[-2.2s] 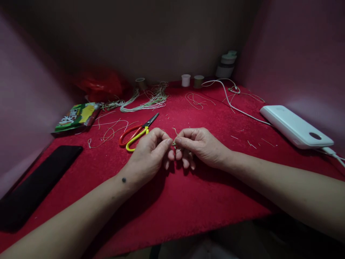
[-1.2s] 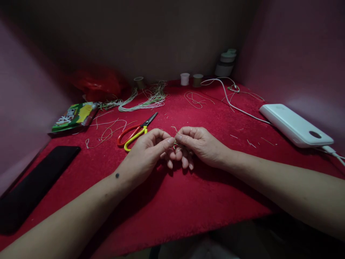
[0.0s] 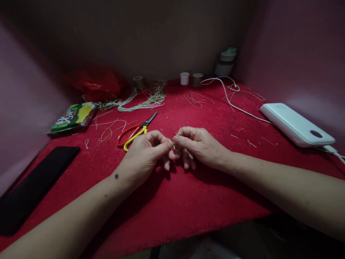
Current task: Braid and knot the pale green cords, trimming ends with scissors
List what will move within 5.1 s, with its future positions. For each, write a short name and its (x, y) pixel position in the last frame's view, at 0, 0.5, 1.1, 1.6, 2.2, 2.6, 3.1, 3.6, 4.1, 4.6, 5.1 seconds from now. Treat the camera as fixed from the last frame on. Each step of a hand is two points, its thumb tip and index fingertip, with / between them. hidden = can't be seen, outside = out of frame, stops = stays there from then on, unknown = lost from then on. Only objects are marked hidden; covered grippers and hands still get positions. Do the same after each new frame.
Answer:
left hand: (176, 142)/(168, 147) (175, 144)/(166, 142) (175, 144)/(168, 142) (175, 144)/(169, 142) (176, 145)/(169, 144) (175, 145)/(174, 148) (174, 146)/(173, 149) (174, 148)/(174, 150) (173, 150)/(174, 151) (175, 146)/(174, 148) (174, 148)/(175, 151)
right hand: (172, 140)/(177, 146) (173, 146)/(175, 148) (173, 146)/(175, 149) (174, 144)/(178, 150) (176, 144)/(179, 148) (176, 146)/(178, 148) stops

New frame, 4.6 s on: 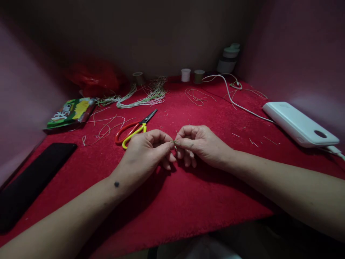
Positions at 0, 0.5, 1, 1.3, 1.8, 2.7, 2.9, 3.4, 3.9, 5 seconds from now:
right hand: (176, 143)/(178, 146) (176, 146)/(177, 147) (176, 145)/(177, 145) (174, 143)/(176, 147) (175, 143)/(178, 147) (174, 143)/(177, 147) (174, 144)/(178, 149) (171, 144)/(178, 152) (172, 151)/(180, 156) (177, 136)/(180, 145)

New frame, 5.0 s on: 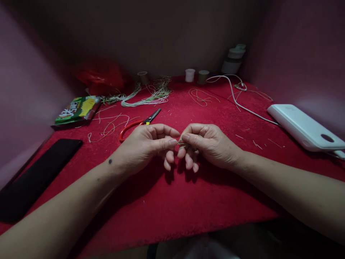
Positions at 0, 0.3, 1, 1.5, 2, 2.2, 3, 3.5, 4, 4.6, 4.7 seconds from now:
pale green braided cord: (181, 143) (180, 142) (178, 140) (178, 139) (179, 143) (179, 142) (178, 145) (177, 144) (175, 152) (178, 143) (178, 143)
left hand: (179, 142)/(179, 140) (180, 144)/(177, 151) (180, 140)/(177, 145) (179, 140)/(176, 145) (179, 143)/(177, 144) (181, 143)/(177, 141) (182, 143)/(177, 141) (176, 135)/(174, 137) (178, 137)/(174, 139) (175, 140)/(176, 142) (174, 142)/(176, 143)
right hand: (181, 136)/(184, 144) (180, 136)/(184, 144) (177, 138)/(182, 144) (177, 139)/(182, 141) (177, 144)/(181, 150) (178, 143)/(181, 149) (177, 149)/(182, 153) (176, 147)/(181, 153) (174, 158)/(179, 162) (179, 144)/(182, 148) (179, 144)/(182, 147)

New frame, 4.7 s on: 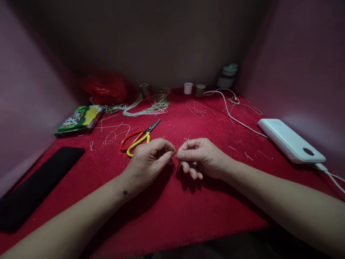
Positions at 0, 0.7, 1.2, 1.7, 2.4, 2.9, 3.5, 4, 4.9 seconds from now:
pale green braided cord: (176, 155) (176, 153) (177, 152) (176, 151) (179, 151) (180, 149) (180, 149) (177, 151) (179, 146)
left hand: (172, 153)/(175, 154) (172, 154)/(176, 151) (177, 153)/(179, 150) (170, 145)/(171, 148) (173, 156)/(179, 160) (176, 160)/(183, 165) (177, 158)/(179, 164) (177, 149)/(175, 152) (175, 151)/(173, 148)
right hand: (177, 155)/(179, 158) (177, 154)/(180, 158) (176, 153)/(181, 157) (176, 150)/(181, 155) (179, 147)/(181, 152) (181, 145)/(182, 150) (181, 144)/(182, 148) (177, 153)/(178, 157) (181, 143)/(183, 147)

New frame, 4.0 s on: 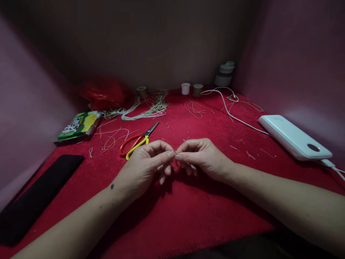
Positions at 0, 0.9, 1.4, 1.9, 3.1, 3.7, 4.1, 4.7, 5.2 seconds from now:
left hand: (176, 152)/(174, 155) (174, 154)/(172, 151) (178, 159)/(185, 160) (174, 157)/(179, 160) (179, 158)/(174, 163) (177, 155)/(175, 158) (178, 155)/(177, 156) (175, 153)/(174, 155) (173, 154)/(176, 155)
right hand: (176, 157)/(177, 160) (179, 146)/(182, 149) (178, 146)/(180, 150) (178, 146)/(180, 151) (175, 152)/(177, 157) (175, 155)/(177, 160) (176, 157)/(177, 161) (175, 156)/(179, 161) (175, 160)/(177, 164)

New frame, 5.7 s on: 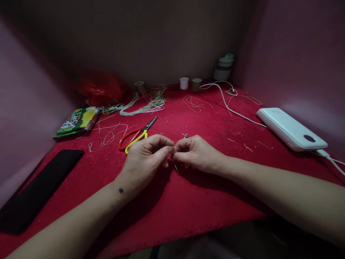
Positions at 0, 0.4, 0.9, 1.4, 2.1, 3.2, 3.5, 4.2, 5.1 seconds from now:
left hand: (173, 149)/(175, 149) (177, 150)/(178, 151) (181, 149)/(177, 144) (177, 148)/(170, 156) (174, 146)/(167, 151) (174, 144)/(168, 147) (175, 147)/(169, 145) (176, 148)/(168, 144) (176, 149)/(166, 144)
right hand: (175, 157)/(177, 161) (179, 159)/(175, 164) (175, 159)/(176, 164) (174, 152)/(176, 155) (175, 152)/(177, 157) (173, 149)/(177, 155) stops

